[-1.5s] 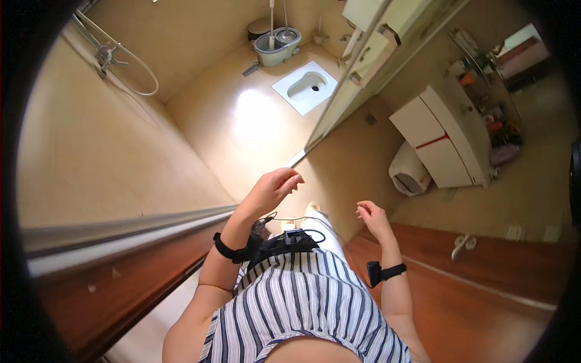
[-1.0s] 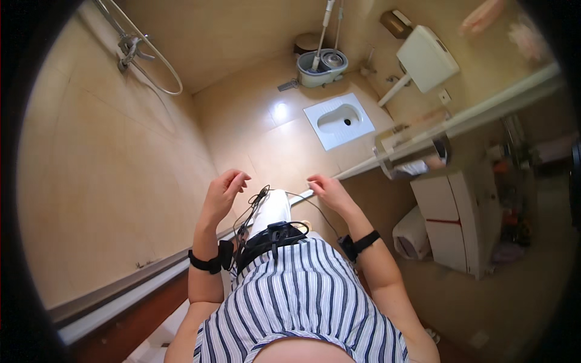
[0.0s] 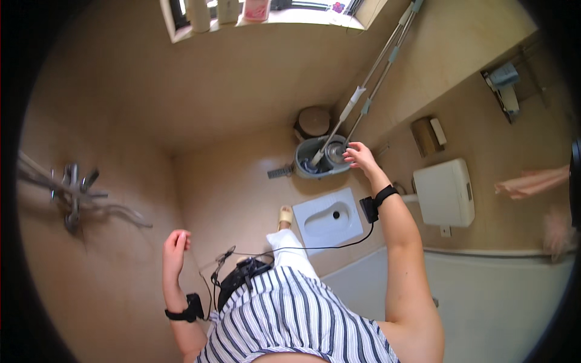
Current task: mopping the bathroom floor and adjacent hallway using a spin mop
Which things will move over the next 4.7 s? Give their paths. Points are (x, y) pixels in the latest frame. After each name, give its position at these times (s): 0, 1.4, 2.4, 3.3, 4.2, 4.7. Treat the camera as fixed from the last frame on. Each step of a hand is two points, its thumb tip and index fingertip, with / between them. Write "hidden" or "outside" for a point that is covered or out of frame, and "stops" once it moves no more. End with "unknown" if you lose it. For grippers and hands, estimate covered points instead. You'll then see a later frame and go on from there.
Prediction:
twist mop with blue-gray head and white grips: (351, 103) (366, 120) (363, 289) (319, 267) (288, 287) (280, 283)
left hand: (182, 235)/(188, 236) (229, 178)/(236, 184) (323, 203)/(321, 210) (322, 248)/(318, 249) (317, 250)/(313, 251) (315, 245)/(311, 247)
right hand: (347, 149)/(348, 145) (421, 109)/(420, 129) unknown

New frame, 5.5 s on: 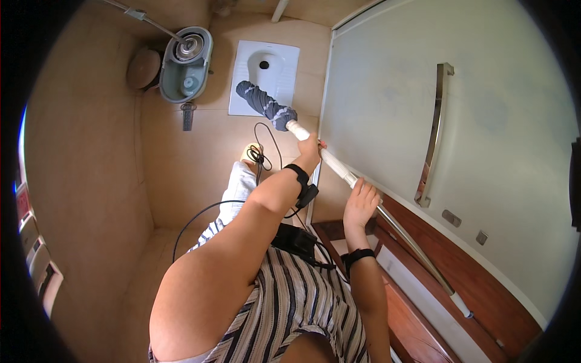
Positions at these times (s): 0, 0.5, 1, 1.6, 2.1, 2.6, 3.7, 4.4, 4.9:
twist mop with blue-gray head and white grips: (347, 176) (339, 184) (343, 181) (347, 185) (344, 197) (339, 193) (335, 196) (317, 157) (339, 181)
left hand: (315, 133)/(315, 138) (310, 132)/(308, 136) (311, 119)/(310, 122) (316, 124)/(313, 128) (312, 119)/(311, 120) (308, 113)/(307, 114) (301, 123)/(300, 124) (286, 104)/(282, 107) (321, 145)/(315, 151)
right hand: (360, 191)/(364, 177) (343, 198)/(351, 196) (343, 198)/(357, 192) (360, 202)/(362, 199) (345, 221)/(347, 215) (339, 218)/(342, 211) (340, 220)/(341, 214) (339, 184)/(344, 178) (374, 215)/(376, 217)

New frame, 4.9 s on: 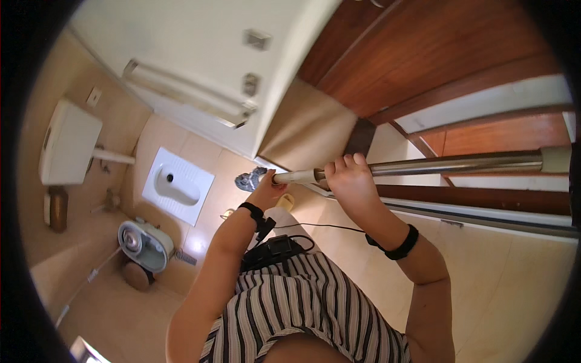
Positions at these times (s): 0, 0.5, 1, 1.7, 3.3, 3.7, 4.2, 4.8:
twist mop with blue-gray head and white grips: (304, 176) (365, 127) (397, 130) (401, 174) (396, 174) (420, 169) (415, 171) (454, 175)
left hand: (273, 168)/(278, 174) (330, 121)/(331, 129) (353, 125)/(349, 130) (395, 173)/(391, 178) (379, 185)/(371, 185) (400, 182)/(396, 181) (393, 199)/(390, 198) (441, 185)/(435, 185)
right hand: (338, 175)/(339, 175) (412, 124)/(413, 120) (452, 118)/(453, 117) (420, 180)/(422, 182) (369, 204)/(371, 207) (401, 185)/(396, 192) (423, 224)/(416, 238) (446, 183)/(440, 187)

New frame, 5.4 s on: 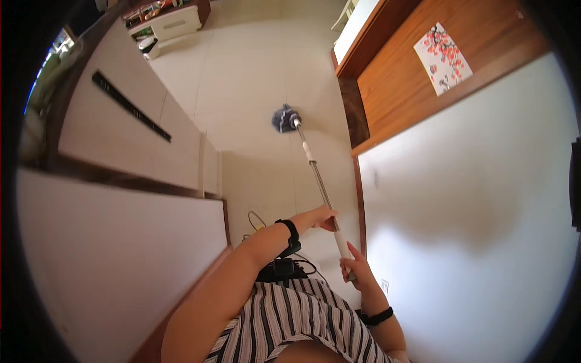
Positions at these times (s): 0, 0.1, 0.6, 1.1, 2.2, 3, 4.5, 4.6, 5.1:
twist mop with blue-gray head and white grips: (309, 153) (310, 145) (292, 77) (290, 43) (286, 0) outside outside outside outside
left hand: (338, 210)/(336, 216) (340, 206)/(338, 213) (318, 133)/(312, 140) (308, 81)/(305, 87) (297, 23)/(294, 27) outside outside outside outside
right hand: (340, 261)/(345, 242) (345, 252)/(351, 233) (307, 141)/(309, 132) (304, 88)/(307, 90) (295, 23)/(297, 23) outside outside outside outside

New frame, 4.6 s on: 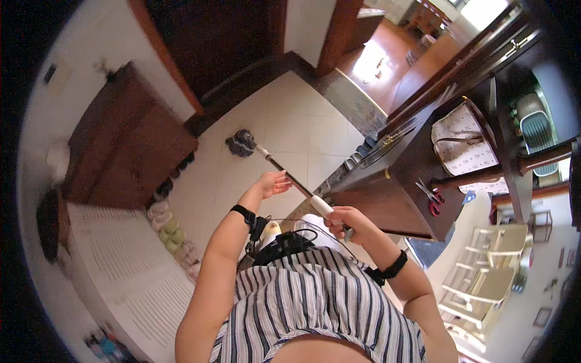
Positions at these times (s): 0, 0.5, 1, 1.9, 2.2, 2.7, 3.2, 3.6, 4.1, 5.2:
twist mop with blue-gray head and white grips: (264, 152) (271, 147) (300, 122) (335, 109) (335, 123) (340, 104) (355, 106) (355, 99) (352, 97) (347, 102)
left hand: (285, 171)/(288, 176) (295, 168)/(296, 177) (318, 162)/(316, 165) (337, 157)/(334, 159) (334, 172)/(331, 174) (341, 143)/(340, 147) (357, 152)/(355, 155) (355, 142)/(352, 144) (351, 139)/(346, 141) (348, 149)/(345, 151)
right hand: (329, 215)/(327, 217) (362, 211)/(351, 210) (367, 212)/(364, 203) (337, 223)/(350, 204) (332, 240)/(344, 224) (335, 224)/(348, 211) (342, 255)/(355, 247) (337, 222)/(351, 216) (330, 213)/(343, 207) (325, 246)/(339, 237)

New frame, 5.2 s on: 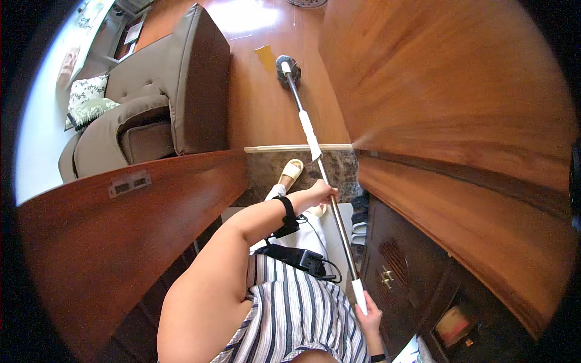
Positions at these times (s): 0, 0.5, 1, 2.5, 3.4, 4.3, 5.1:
twist mop with blue-gray head and white grips: (310, 135) (292, 97) (288, 95) (320, 145) (317, 123) (327, 158) (316, 124)
left hand: (337, 190)/(335, 195) (317, 147)/(316, 151) (311, 132)/(309, 136) (343, 189)/(338, 194) (331, 151)/(327, 156) (350, 201)/(345, 211) (341, 164)/(335, 166)
right hand: (355, 306)/(366, 291) (340, 271)/(348, 256) (340, 249)/(349, 233) (369, 304)/(381, 291) (360, 297)/(371, 281) (373, 312)/(384, 302) (379, 275)/(390, 261)

